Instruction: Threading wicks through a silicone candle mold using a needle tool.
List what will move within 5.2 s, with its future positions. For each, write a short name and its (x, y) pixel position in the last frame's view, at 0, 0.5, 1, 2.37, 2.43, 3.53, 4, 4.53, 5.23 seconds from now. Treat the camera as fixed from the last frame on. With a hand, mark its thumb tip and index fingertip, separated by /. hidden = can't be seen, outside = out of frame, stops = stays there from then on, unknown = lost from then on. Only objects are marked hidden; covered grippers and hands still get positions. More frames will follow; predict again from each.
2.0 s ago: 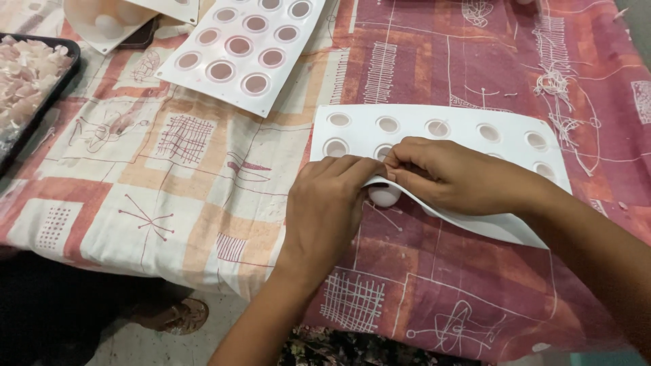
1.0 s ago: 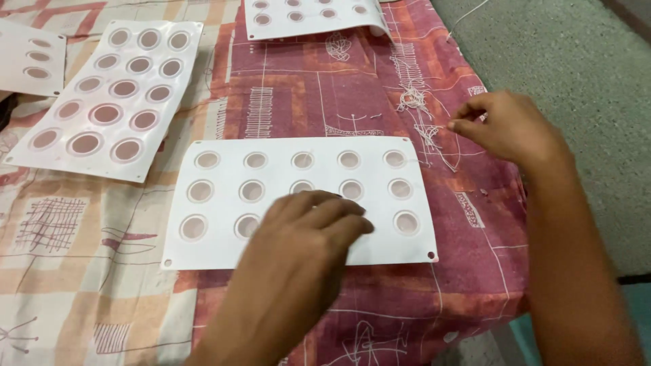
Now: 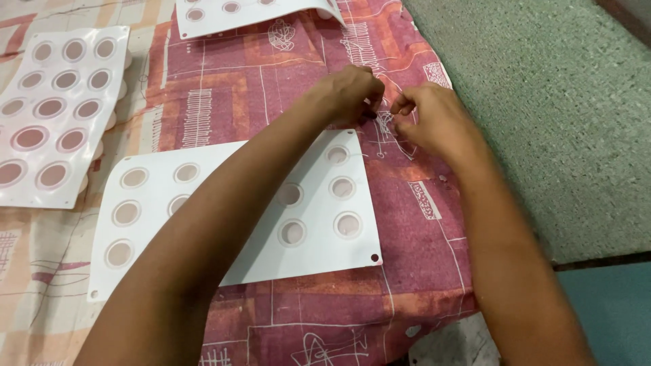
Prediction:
metal needle: hidden hidden hidden hidden hidden hidden hidden (252, 343) (277, 319)
short white wick: hidden hidden hidden (247, 299) (248, 299) (266, 305) (240, 360) (223, 343) (229, 334)
left hand: (365, 120)/(371, 107) (360, 90)/(365, 86) (285, 167)/(271, 137) (188, 312)/(189, 292) (185, 315)/(182, 293) (251, 357)/(263, 332) outside/(244, 353) (212, 357)/(221, 334) outside/(215, 323)
right hand: (399, 122)/(400, 110) (386, 118)/(392, 110) (380, 94)/(384, 89) (260, 312)/(263, 302) (262, 311)/(265, 301) unknown

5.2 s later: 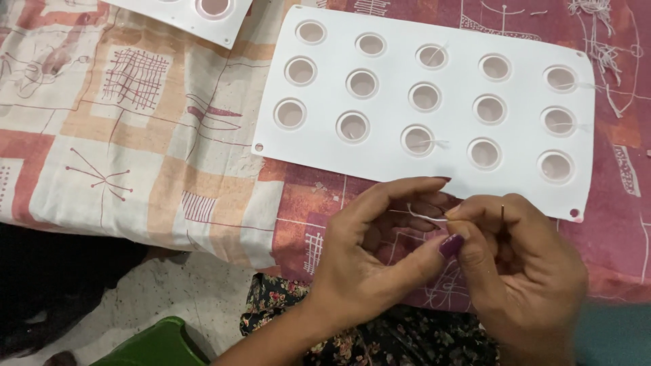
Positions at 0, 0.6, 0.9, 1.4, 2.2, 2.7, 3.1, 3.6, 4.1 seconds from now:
metal needle: (503, 216) (478, 137) (451, 142) (458, 142) (468, 155) (473, 159) (480, 165) (467, 177) (466, 178)
short white wick: (427, 216) (400, 140) (414, 134) (423, 136) (427, 139) (431, 155) (438, 161) (428, 171) (431, 167)
left hand: (441, 237)/(446, 197) (418, 141)/(430, 121) (422, 137)/(435, 121) (436, 137)/(448, 126) (456, 137)/(469, 128) (459, 152)/(470, 132) (466, 160)/(478, 142) (459, 169)/(470, 154) (461, 167)/(473, 158)
right hand: (461, 221)/(461, 208) (473, 161)/(455, 143) (454, 162)/(466, 143) (458, 168)/(467, 147) (467, 185)/(475, 159) (476, 192)/(481, 165) (473, 201)/(479, 176) (462, 213)/(464, 200) (462, 216)/(464, 210)

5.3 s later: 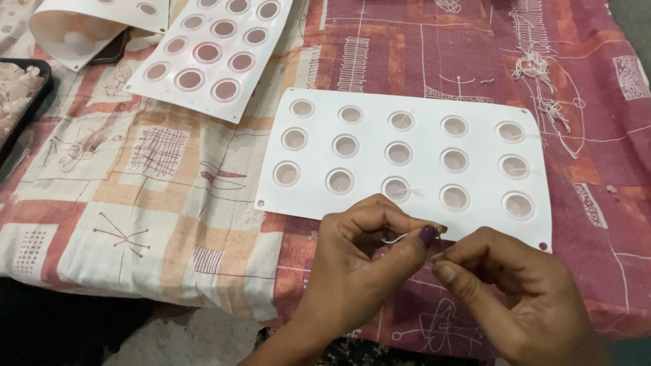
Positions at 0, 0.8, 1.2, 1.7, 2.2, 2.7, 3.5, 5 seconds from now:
metal needle: (442, 247) (441, 250) (435, 248) (429, 238) (431, 239) (429, 230) (427, 236) (428, 239)
short white wick: (401, 238) (401, 239) (393, 237) (396, 231) (392, 234) (387, 228) (395, 230) (423, 231)
left hand: (424, 241)/(431, 239) (425, 247)/(429, 241) (412, 249)/(420, 235) (405, 236)/(415, 228) (401, 237)/(415, 224) (402, 231)/(418, 219) (400, 237)/(414, 218) (409, 242)/(418, 232)
right hand: (448, 277)/(447, 272) (441, 279)/(443, 276) (431, 277)/(434, 271) (429, 270)/(432, 262) (428, 272)/(428, 259) (428, 271)/(427, 258) (426, 277)/(425, 265) (432, 280)/(426, 253)

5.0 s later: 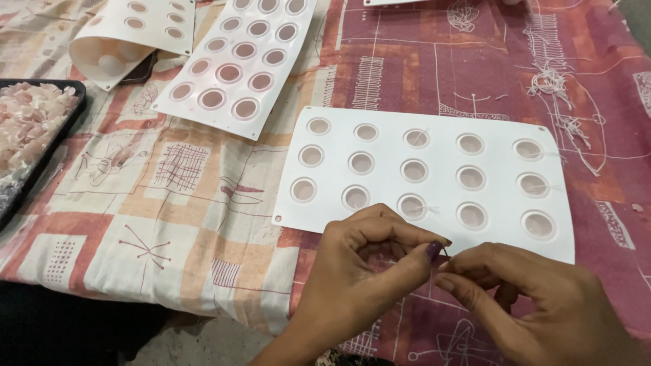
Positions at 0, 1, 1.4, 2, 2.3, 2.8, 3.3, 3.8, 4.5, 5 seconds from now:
metal needle: (447, 254) (463, 234) (452, 217) (454, 219) (460, 221) hidden hidden hidden hidden hidden
short white wick: (442, 247) (467, 218) (450, 203) (442, 204) hidden hidden hidden (417, 224) (420, 243) (414, 241)
left hand: (429, 258)/(437, 248) (455, 225)/(472, 217) (443, 209)/(452, 205) (433, 218)/(443, 192) (422, 225)/(406, 185) (396, 229)/(402, 208) (393, 233)/(395, 213) (412, 240)/(424, 233) (411, 261)/(411, 236) (407, 251)/(416, 231)
right hand: (452, 296)/(445, 269) (463, 268)/(459, 260) (457, 245)/(445, 232) (455, 245)/(447, 236) (453, 245)/(448, 227) (445, 243)/(451, 228) (431, 240)/(440, 231) (451, 262)/(451, 236) (444, 242)/(443, 223) (424, 250)/(426, 228)

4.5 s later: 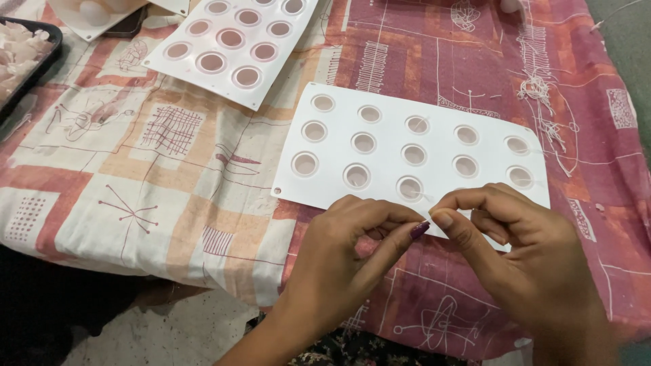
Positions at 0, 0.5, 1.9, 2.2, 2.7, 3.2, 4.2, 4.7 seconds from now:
short white wick: (425, 221) (415, 220) (422, 218) (422, 222) (423, 224) (420, 229) (419, 231) (424, 234)
left hand: (415, 236)/(416, 213) (409, 229)/(417, 211) (412, 229)/(421, 215) (410, 225)/(417, 216) (411, 225)/(420, 218) (408, 222)/(417, 219) stops
right hand: (442, 224)/(442, 206) (423, 230)/(425, 210) (447, 249)/(445, 226) (445, 248)/(444, 226) (443, 249)/(442, 228) (440, 251)/(439, 227) (432, 253)/(429, 225) (432, 253)/(431, 224)

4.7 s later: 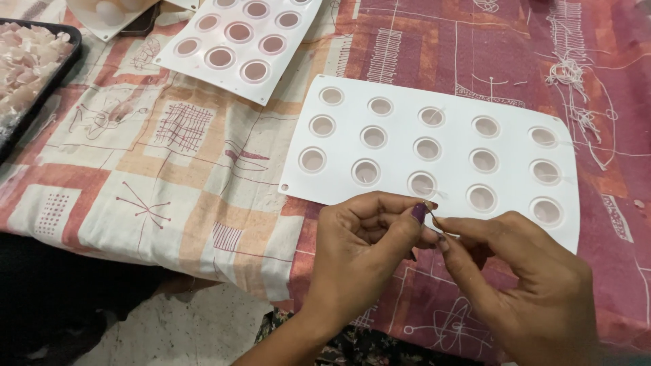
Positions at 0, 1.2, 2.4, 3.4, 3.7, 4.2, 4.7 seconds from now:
left hand: (415, 215)/(428, 209) (425, 221)/(436, 211) (431, 221)/(436, 214) (429, 221)/(435, 213) (430, 220)/(436, 213) (425, 220)/(435, 213) (424, 221)/(433, 213)

